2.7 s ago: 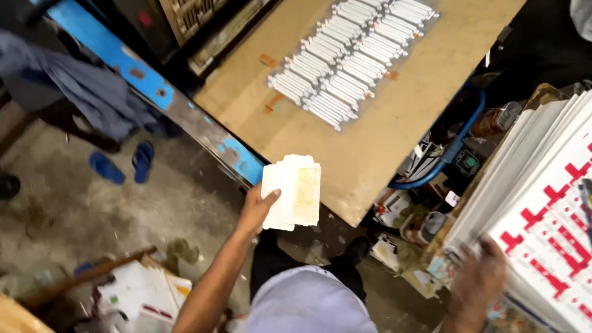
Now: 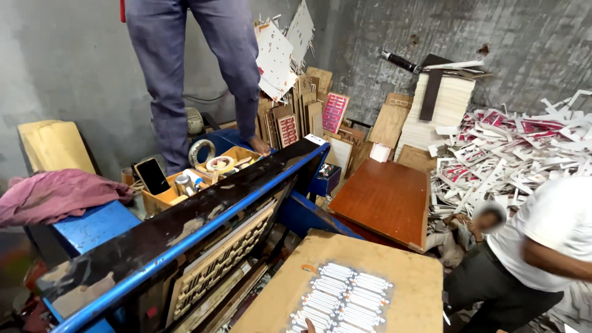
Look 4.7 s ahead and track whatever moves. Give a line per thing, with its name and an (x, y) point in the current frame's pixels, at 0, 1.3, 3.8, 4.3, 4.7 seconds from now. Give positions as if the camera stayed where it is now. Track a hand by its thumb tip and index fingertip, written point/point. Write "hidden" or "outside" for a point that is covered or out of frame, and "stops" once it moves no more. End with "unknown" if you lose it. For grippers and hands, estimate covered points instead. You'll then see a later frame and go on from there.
left hand: (260, 323)/(259, 315) outside/(280, 327) outside/(250, 331) outside outside
right hand: (294, 294)/(309, 267) (308, 330)/(292, 312) unknown

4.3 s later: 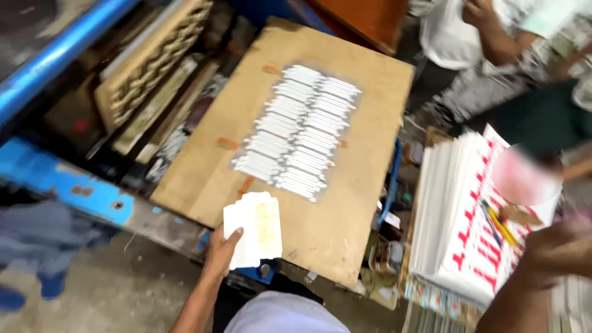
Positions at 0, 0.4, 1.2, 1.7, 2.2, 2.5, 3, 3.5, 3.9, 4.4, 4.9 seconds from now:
stack of white glued carton blanks: (253, 229) (303, 232) (456, 264) (452, 266) (445, 278) (456, 280) (474, 285) (482, 288) (481, 289) (485, 291) (486, 303)
left hand: (241, 233)/(242, 225) (297, 231)/(300, 215) (456, 261)/(452, 251) (455, 259)/(450, 253) (446, 268)/(440, 261) (455, 272)/(448, 262) (472, 274)/(466, 268) (477, 277)/(473, 270) (478, 278)/(475, 271) (472, 278)/(469, 272) (475, 284)/(468, 282)
right hand: (439, 208)/(445, 194) (386, 317)/(397, 307) outside outside outside outside (495, 309)/(494, 295) (496, 323)/(498, 304) (474, 319)/(472, 302) (484, 325)/(480, 305) (501, 293)/(499, 274)

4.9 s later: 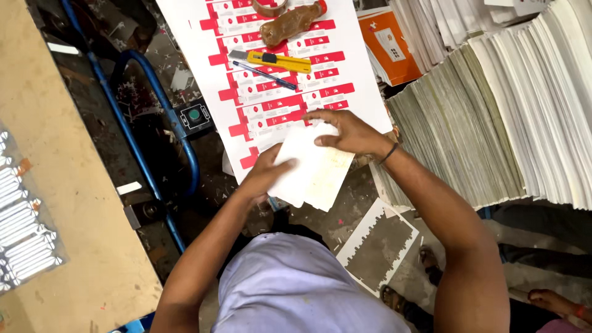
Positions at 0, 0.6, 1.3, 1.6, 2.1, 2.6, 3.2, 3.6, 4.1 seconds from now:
stack of white glued carton blanks: (313, 166) (298, 161) (297, 167) (297, 172) (297, 170) (281, 164) (287, 149) (294, 138) (287, 123)
left hand: (286, 163)/(293, 153) (274, 169)/(269, 156) (279, 171)/(275, 161) (272, 171)/(268, 159) (277, 174)/(276, 173) (265, 173)/(268, 172) (265, 164)/(253, 148) (275, 145)/(283, 134) (266, 142)/(280, 124)
right hand: (316, 145)/(305, 121) (305, 139)/(307, 126) (272, 132)/(289, 131) (278, 132)/(292, 128) (277, 129)/(292, 130) (264, 128)/(281, 131) (265, 112)/(278, 104) (270, 98)/(269, 77) (378, 175)/(390, 163)

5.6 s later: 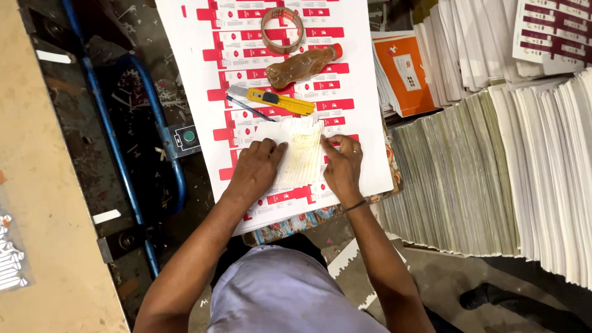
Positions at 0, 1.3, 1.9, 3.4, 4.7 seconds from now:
stack of white glued carton blanks: (294, 153) (285, 156) (286, 160) (282, 153) (276, 162)
red and white carton blank: hidden hidden hidden (199, 145) (225, 180)
brown glue bottle with red cap: (302, 67) (290, 60) (302, 59) stops
yellow utility knife: (274, 99) (251, 73) (266, 74) stops
blue pen: (252, 109) (237, 82) (256, 86) stops
left hand: (271, 162)/(283, 144) (268, 164)/(277, 146) (268, 161)/(271, 144) (202, 162)/(191, 144) (220, 180)/(214, 165)
right hand: (334, 159)/(322, 140) (272, 93)/(268, 82) (262, 124)/(270, 111) (296, 126)/(289, 109) (237, 194)/(246, 158)

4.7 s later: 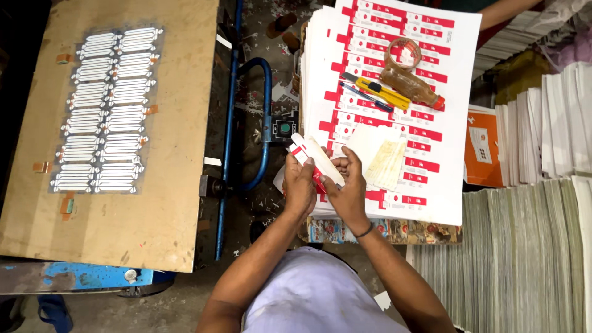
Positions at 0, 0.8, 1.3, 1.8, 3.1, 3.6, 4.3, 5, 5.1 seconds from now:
red and white carton blank: (316, 163) (302, 163) (347, 139) (317, 131) (303, 163) (297, 155) (293, 160) (301, 163) (306, 163)
red and white carton blank: hidden hidden hidden (341, 135) (325, 151) (322, 155) (314, 153) (305, 161) (312, 161)
left hand: (312, 162)/(310, 150) (308, 154)/(310, 148) (355, 152)/(339, 142) (330, 132)/(322, 130) (310, 150)/(318, 146) (314, 150)/(314, 145) (287, 146)/(304, 148) (300, 148)/(308, 146) (303, 155)/(309, 149)
right hand: (322, 177)/(342, 149) (326, 190)/(324, 175) (396, 157)/(403, 132) (394, 151)/(390, 129) (327, 168)/(331, 146) (325, 174)/(339, 142) (335, 177)/(332, 154) (329, 171)/(331, 153) (317, 176)/(326, 156)

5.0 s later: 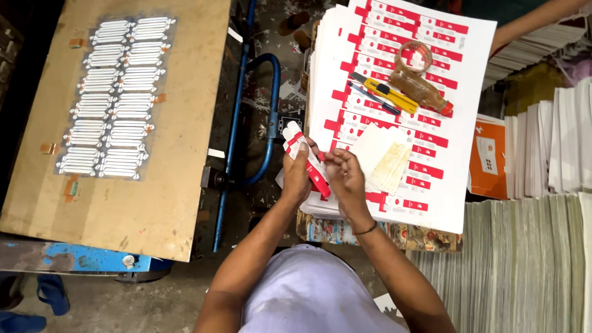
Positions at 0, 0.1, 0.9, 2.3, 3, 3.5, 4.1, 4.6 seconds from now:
stack of white glued carton blanks: (382, 157) (382, 157) (385, 164) (392, 160) stops
red and white carton blank: (308, 159) (314, 160) (365, 136) (314, 148) (315, 151) hidden hidden hidden
red and white carton blank: hidden hidden hidden (335, 149) (338, 154) (326, 162) (305, 146) (372, 135)
left hand: (304, 146)/(312, 145) (306, 153)/(312, 148) (367, 154)/(354, 141) (319, 144)/(327, 151) (330, 151)/(330, 150) (304, 143)/(320, 141) (316, 141)/(318, 148) (376, 153)/(360, 135)
right hand: (330, 171)/(334, 154) (319, 175)/(329, 157) (406, 160)/(418, 134) (342, 160)/(358, 132) (338, 171)/(359, 140) (334, 174)/(350, 143) (329, 182)/(333, 158) (411, 163)/(424, 140)

